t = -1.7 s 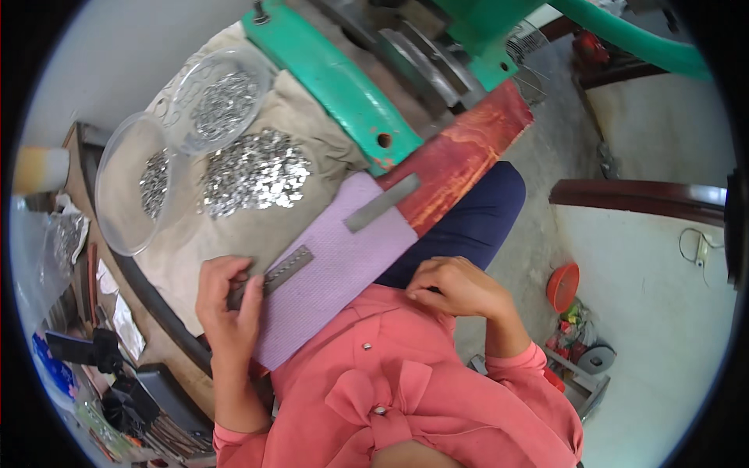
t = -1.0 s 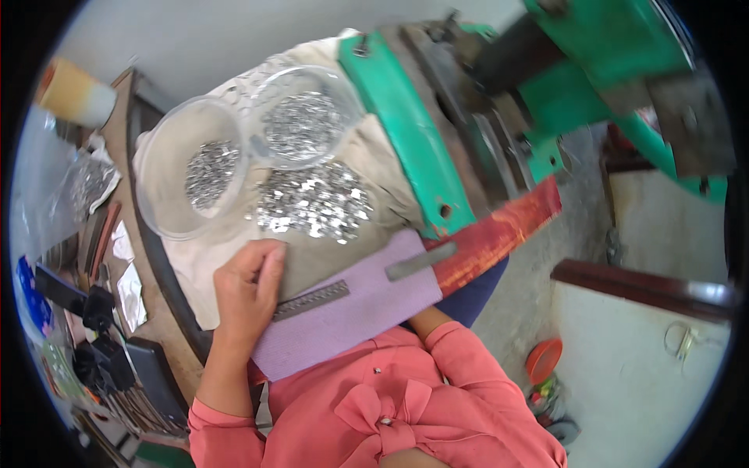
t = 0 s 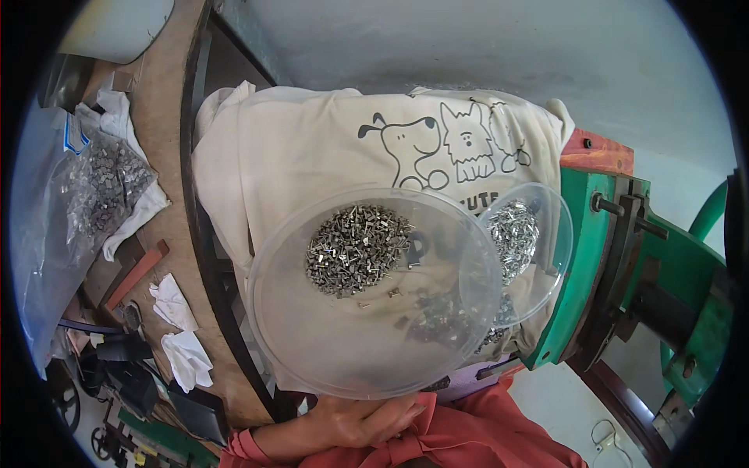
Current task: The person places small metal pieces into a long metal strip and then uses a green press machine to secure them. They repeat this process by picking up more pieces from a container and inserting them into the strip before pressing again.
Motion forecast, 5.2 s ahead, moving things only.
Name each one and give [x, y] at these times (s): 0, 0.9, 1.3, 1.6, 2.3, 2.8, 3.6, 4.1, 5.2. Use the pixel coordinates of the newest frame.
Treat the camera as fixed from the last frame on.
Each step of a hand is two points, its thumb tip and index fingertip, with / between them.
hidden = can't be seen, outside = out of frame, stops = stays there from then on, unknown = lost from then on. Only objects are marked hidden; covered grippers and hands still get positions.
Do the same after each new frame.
bunch of small metal pins: hidden hidden hidden hidden hidden hidden [457, 227] [518, 247] [549, 236]
left hand: [412, 404]/[408, 392] [388, 358]/[385, 357] [360, 380]/[361, 380] [371, 381]/[376, 383] [386, 383]/[405, 380] [380, 379]/[397, 373] [381, 392]/[392, 387] [498, 328]/[519, 311] [548, 243]/[544, 226]
right hand: [452, 331]/[461, 316] [441, 346]/[445, 326] [503, 407]/[504, 400] [523, 309]/[532, 295] [473, 213]/[476, 199] [472, 214]/[467, 201] [467, 235]/[467, 226] [521, 247]/[514, 241] [560, 235]/[536, 205]

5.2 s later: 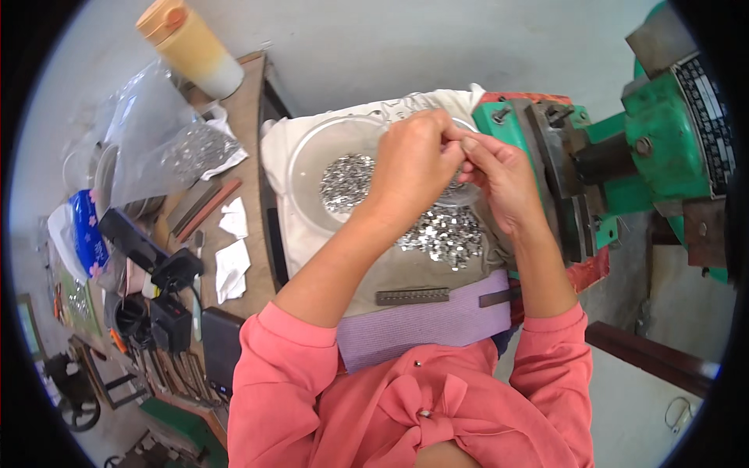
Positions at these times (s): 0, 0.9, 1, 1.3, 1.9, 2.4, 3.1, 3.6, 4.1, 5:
bunch of small metal pins: [459, 143] [487, 189] [487, 199] [472, 306] [448, 320] [454, 299] hidden hidden hidden hidden
left hand: [453, 142]/[448, 136] [431, 260]/[445, 241] [427, 277]/[440, 260] [430, 309]/[435, 298] [432, 301]/[434, 292] [372, 314]/[373, 290] [374, 318]/[374, 301] stops
right hand: [463, 138]/[447, 133] [487, 181]/[479, 190] [487, 197]/[479, 205] [471, 305]/[472, 299] [454, 326]/[454, 316] [456, 304]/[460, 296] [420, 275]/[423, 270] [433, 269]/[437, 263] [453, 264]/[454, 256] [455, 262]/[457, 253]

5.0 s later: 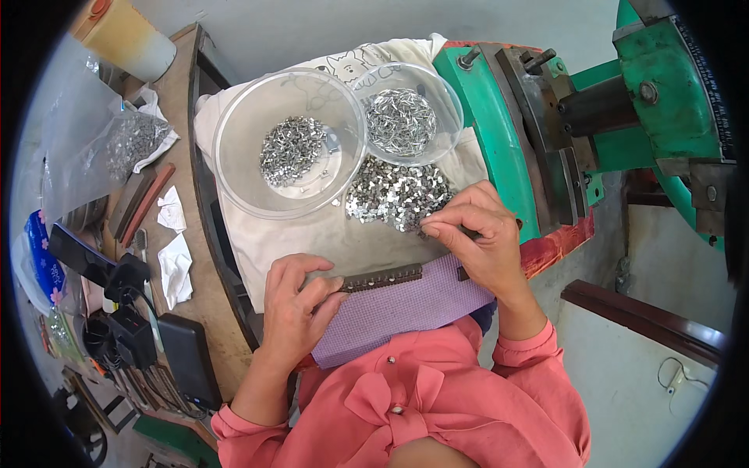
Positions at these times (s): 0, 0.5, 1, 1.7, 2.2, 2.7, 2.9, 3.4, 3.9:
slotted metal strip: [379, 280] [357, 284] [325, 290] [340, 282] [339, 282] [323, 291] [321, 292] [330, 291] [341, 288]
bunch of small metal pins: hidden hidden [338, 281] [336, 286] [334, 286] [346, 284] [344, 284] [351, 282] [370, 279]
right hand: [427, 231]/[428, 221] [381, 255]/[381, 248] [343, 283]/[345, 275] [342, 286]/[345, 276] [344, 286]/[347, 275] [355, 285]/[359, 271] [354, 285]/[359, 273] [360, 284]/[367, 271] [377, 281]/[385, 268]

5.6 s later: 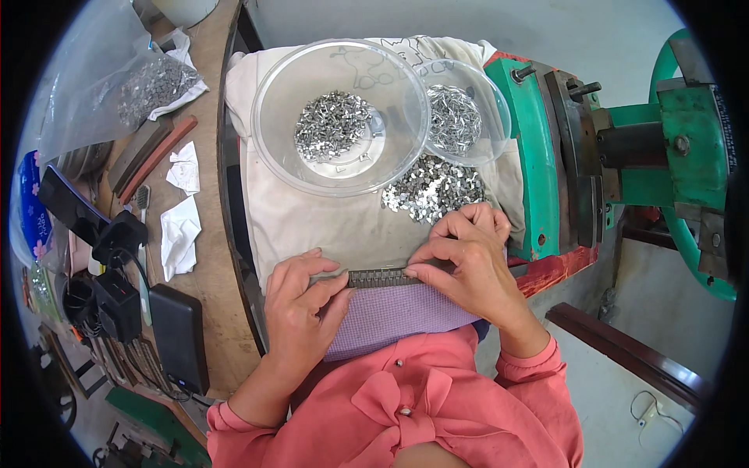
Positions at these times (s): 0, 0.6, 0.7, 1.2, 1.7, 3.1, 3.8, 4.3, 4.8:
slotted metal strip: [387, 278] [388, 278] [388, 278] [388, 278] hidden [366, 281] [389, 278] stops
right hand: [414, 274]/[419, 261] [421, 274]/[425, 263] [420, 275]/[424, 263] [405, 277]/[410, 262] [388, 278]/[394, 266] [374, 279]/[377, 266] [406, 261]/[408, 252] [435, 271]/[439, 264] [433, 273]/[435, 263]

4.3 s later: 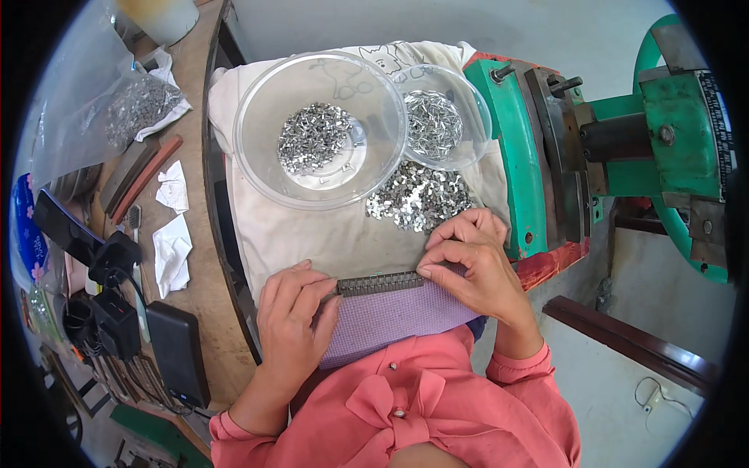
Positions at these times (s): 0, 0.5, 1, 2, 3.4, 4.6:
flat plain metal bar: [491, 277] [490, 278] [489, 279] [492, 278] [495, 286] [396, 295]
left hand: [333, 301]/[331, 285] [332, 303]/[336, 293] [336, 304]/[329, 283] [344, 304]/[336, 280] [341, 301]/[337, 285] [347, 294]/[338, 292]
right hand: [423, 275]/[427, 268] [421, 277]/[423, 268] [475, 287]/[481, 279] [486, 287]/[499, 264] [482, 292]/[493, 276] [405, 298]/[403, 278]

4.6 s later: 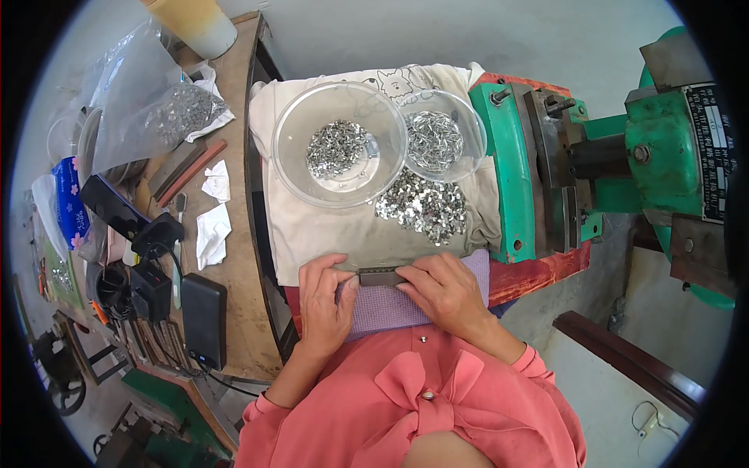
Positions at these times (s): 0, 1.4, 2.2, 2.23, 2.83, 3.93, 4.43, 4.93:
slotted metal strip: [386, 270] [377, 284] [379, 287] [379, 288] [368, 292] [399, 295] [568, 252] [560, 274]
flat plain metal bar: [390, 278] [386, 293] [381, 294] [381, 294] [368, 295] [399, 290] [571, 251] [563, 274]
left hand: [356, 281]/[349, 278] [372, 303]/[369, 287] [377, 304]/[370, 288] [377, 304]/[370, 288] [374, 298]/[367, 285] [371, 304]/[371, 288] [560, 227]/[562, 219] [563, 250]/[561, 245]
right hand: [406, 289]/[404, 270] [369, 273]/[363, 264] [386, 286]/[386, 278] [385, 288]/[384, 279] [376, 293]/[374, 285] [428, 298]/[431, 282] [561, 268]/[576, 263] [551, 288]/[565, 283]

